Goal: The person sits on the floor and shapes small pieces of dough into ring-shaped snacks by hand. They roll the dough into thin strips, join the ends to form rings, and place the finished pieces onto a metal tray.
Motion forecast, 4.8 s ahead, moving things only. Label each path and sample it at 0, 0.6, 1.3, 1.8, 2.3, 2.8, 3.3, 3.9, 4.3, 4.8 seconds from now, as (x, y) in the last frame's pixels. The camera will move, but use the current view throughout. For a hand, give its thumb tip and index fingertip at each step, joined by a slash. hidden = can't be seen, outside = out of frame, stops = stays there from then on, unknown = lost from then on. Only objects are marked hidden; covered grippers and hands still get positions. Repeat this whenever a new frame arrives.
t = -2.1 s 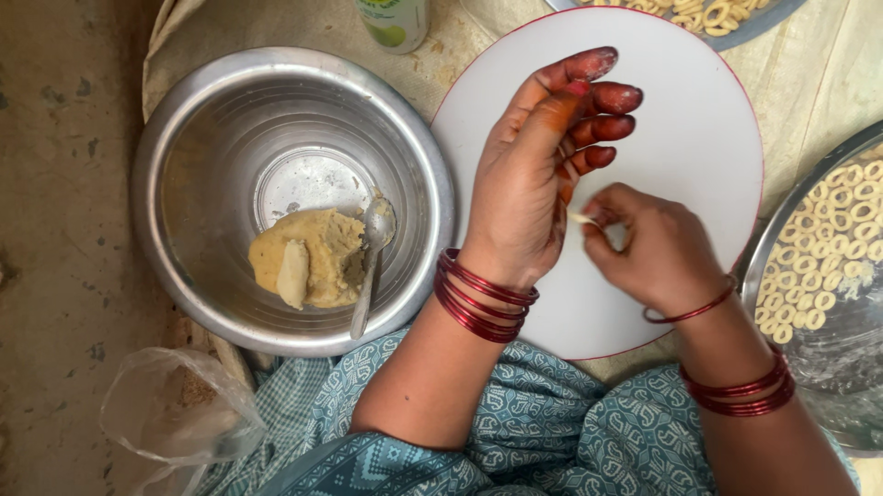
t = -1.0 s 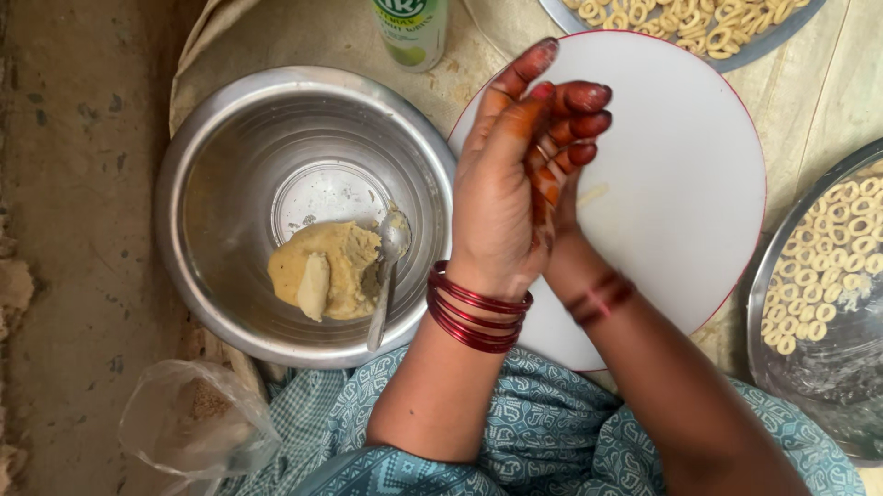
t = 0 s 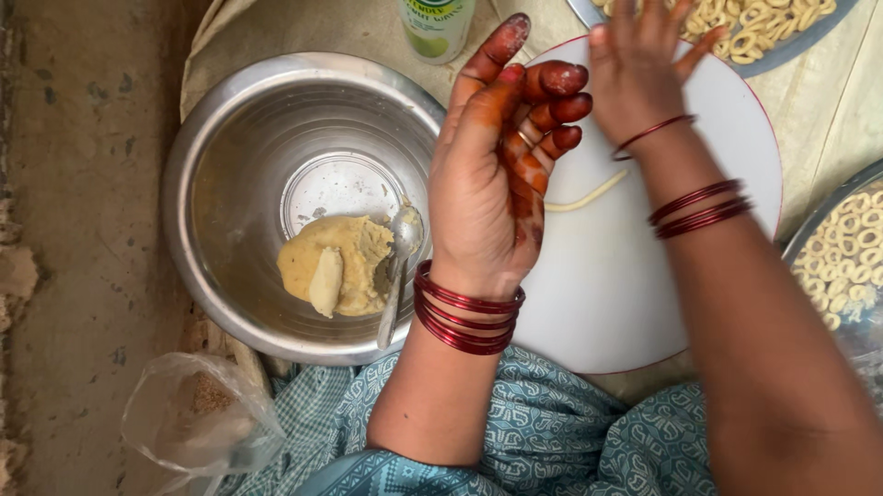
thin dough strip / ring: (585, 198) (587, 271) (590, 187) (580, 249) (628, 151) (601, 236) (611, 222) (609, 231) (608, 234) (622, 225)
left hand: (493, 83)/(519, 46) (510, 84)/(537, 48) (516, 81)/(543, 53) (512, 83)/(536, 55) (501, 78)/(526, 54) (509, 81)/(531, 57) (526, 82)/(547, 54) (508, 84)/(533, 60) (513, 84)/(538, 63) (523, 81)/(548, 60)
right hand: (586, 36)/outside (606, 269)/(628, 212) (619, 108)/(639, 32) (572, 271)/(593, 206) (510, 90)/(542, 13) (678, 250)/(704, 181) (536, 301)/(553, 238) (545, 317)/(563, 258) (554, 318)/(583, 256) (550, 304)/(576, 236)

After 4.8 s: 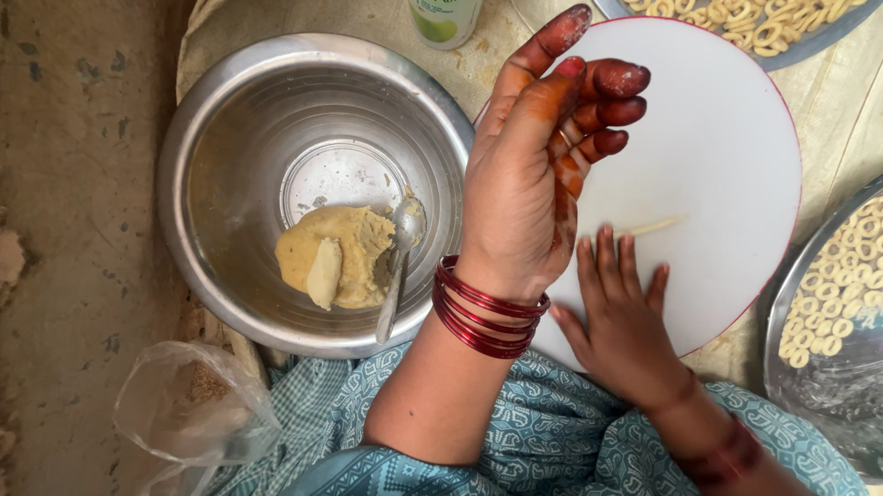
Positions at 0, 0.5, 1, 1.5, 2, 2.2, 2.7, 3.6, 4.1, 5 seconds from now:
thin dough strip / ring: (637, 230) (607, 227) (591, 277) (611, 317) (609, 319) (601, 313) (606, 342) (683, 389) (694, 382) (722, 382)
left hand: (549, 74)/(577, 53) (559, 69)/(584, 47) (657, 132)/(672, 115) (581, 331)/(574, 316) (589, 333)/(576, 336) (590, 326)/(580, 324) (605, 343)/(594, 343) (623, 403)/(638, 373) (646, 416)/(649, 395) outside/(706, 486)
right hand: (558, 307)/(589, 239) (607, 252)/(644, 193) (609, 374)/(644, 315) (591, 423)/(623, 360) (598, 400)/(626, 345) (627, 386)/(634, 353) (650, 379)/(648, 357) (681, 432)/(672, 392) (690, 404)/(677, 370) (670, 413)/(649, 390)

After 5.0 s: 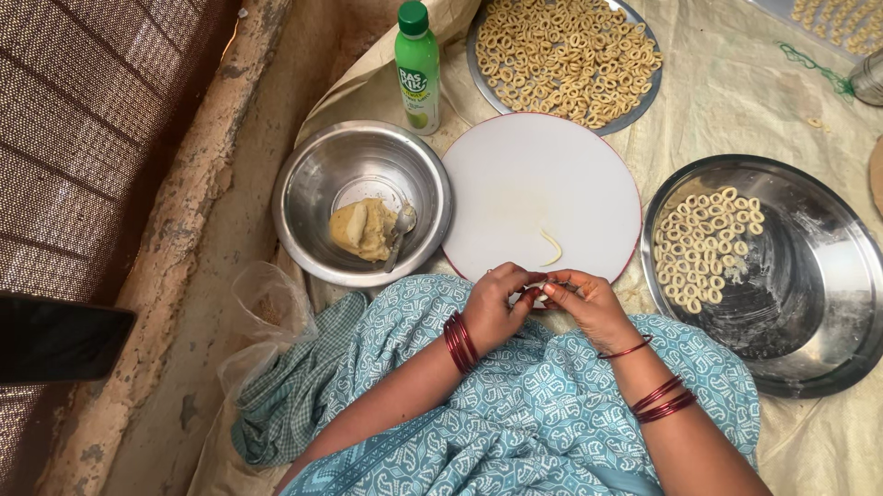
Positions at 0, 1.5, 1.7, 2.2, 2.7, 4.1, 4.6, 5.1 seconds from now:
small dough ring: (538, 288) (539, 282) (538, 289) (540, 280) (540, 283) (555, 281) (563, 276) hidden
left hand: (533, 294)/(544, 276) (538, 292)/(543, 273) (538, 292)/(539, 279) (531, 274)/(534, 280) (536, 278)/(538, 280) (501, 243)/(517, 252) (488, 213)/(507, 221) (515, 238)/(519, 231)
right hand: (550, 289)/(540, 283) (553, 284)/(545, 266) (553, 282)/(544, 266) (549, 288)/(545, 273) (554, 282)/(546, 266) (553, 285)/(550, 272) (563, 251)/(571, 248) (550, 240)/(545, 239)

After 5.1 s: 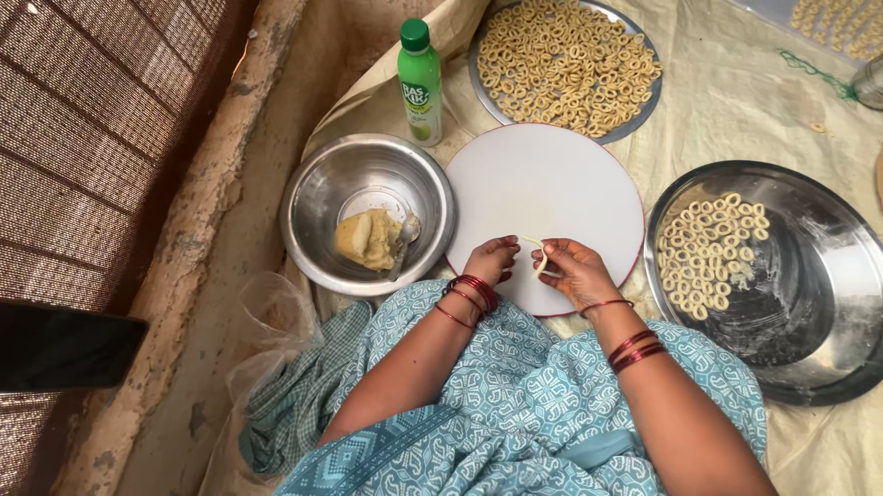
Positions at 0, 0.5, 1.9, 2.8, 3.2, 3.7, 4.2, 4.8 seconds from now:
thin dough strip / ring: (541, 252) (520, 254) (520, 259) (528, 253) (529, 254) (524, 258) stops
left hand: (515, 247)/(519, 240) (506, 236)/(512, 237) (505, 239)/(516, 242) (509, 248)/(517, 238) (519, 260)/(519, 248) (524, 265)/(525, 250) (518, 263)/(521, 253) (519, 260)/(519, 263)
right hand: (549, 248)/(545, 247) (533, 266)/(529, 258) (525, 274)/(525, 257) (540, 257)/(540, 240) (539, 258)/(537, 248) (534, 261)/(526, 253) (533, 266)/(533, 247) (530, 269)/(536, 239)

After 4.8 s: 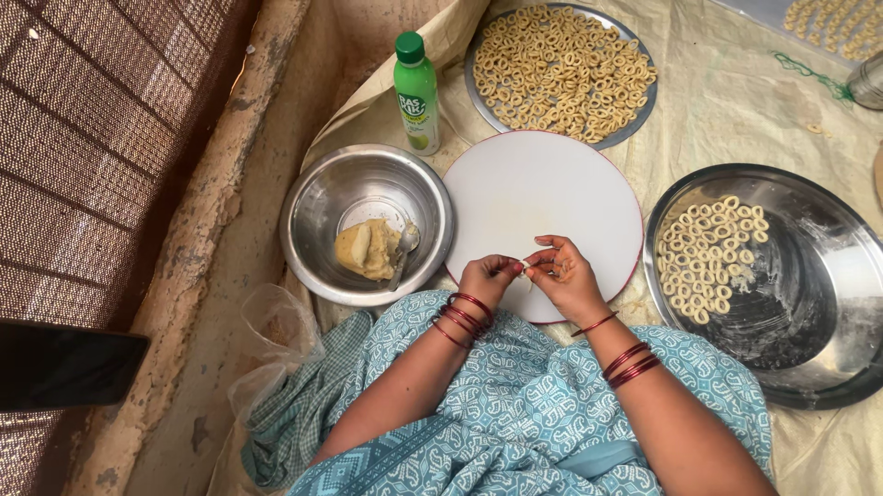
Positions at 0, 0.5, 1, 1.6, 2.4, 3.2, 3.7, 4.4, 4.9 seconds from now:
thin dough strip / ring: (526, 265) (525, 260) (528, 263) (528, 263) (528, 264) (534, 263) (741, 294) (726, 324) hidden
left hand: (519, 263)/(519, 266) (520, 265)/(521, 267) (509, 252)/(519, 261) (511, 256)/(521, 265) (514, 254)/(517, 267) (513, 258)/(519, 259) (506, 260)/(513, 260) (510, 261)/(516, 264) (497, 258)/(502, 256)
right hand: (529, 272)/(536, 242) (533, 267)/(540, 237) (538, 264)/(542, 235) (536, 265)/(541, 237) (536, 265)/(539, 238) (539, 263)/(542, 234) (734, 291)/(752, 283) (718, 318)/(727, 314) (623, 276)/(624, 263)

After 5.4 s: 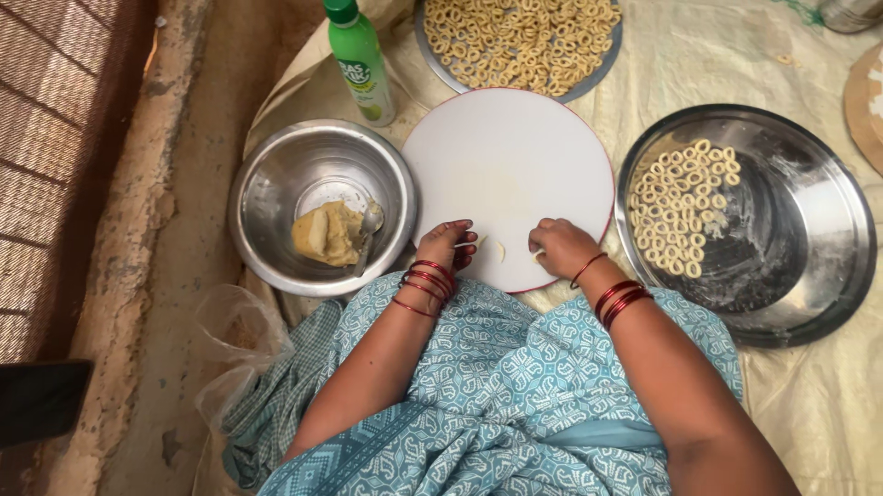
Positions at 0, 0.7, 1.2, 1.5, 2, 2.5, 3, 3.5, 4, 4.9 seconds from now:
small dough ring: (539, 252) (718, 247) (714, 240) (704, 245) stops
small dough scrap: (501, 251) (501, 251) (501, 251) (501, 251) (501, 251) (501, 251) (500, 241) (515, 255) (500, 246) (458, 243)
left hand: (462, 226)/(469, 224) (469, 219)/(474, 220) (471, 221)/(476, 222) (470, 222)/(476, 221) (452, 215)/(466, 217) (449, 207)/(463, 216) (443, 208)/(463, 216) (442, 209)/(464, 217) (449, 202)/(475, 214) (418, 200)/(484, 197)
right hand: (542, 256)/(535, 251) (726, 252)/(734, 250) (758, 249)/(738, 233) (743, 247)/(728, 238) (731, 253)/(731, 242) (523, 234)/(491, 220) (535, 244)/(499, 232) (557, 250)/(507, 241) (500, 252)/(500, 243) (484, 263)/(467, 229)

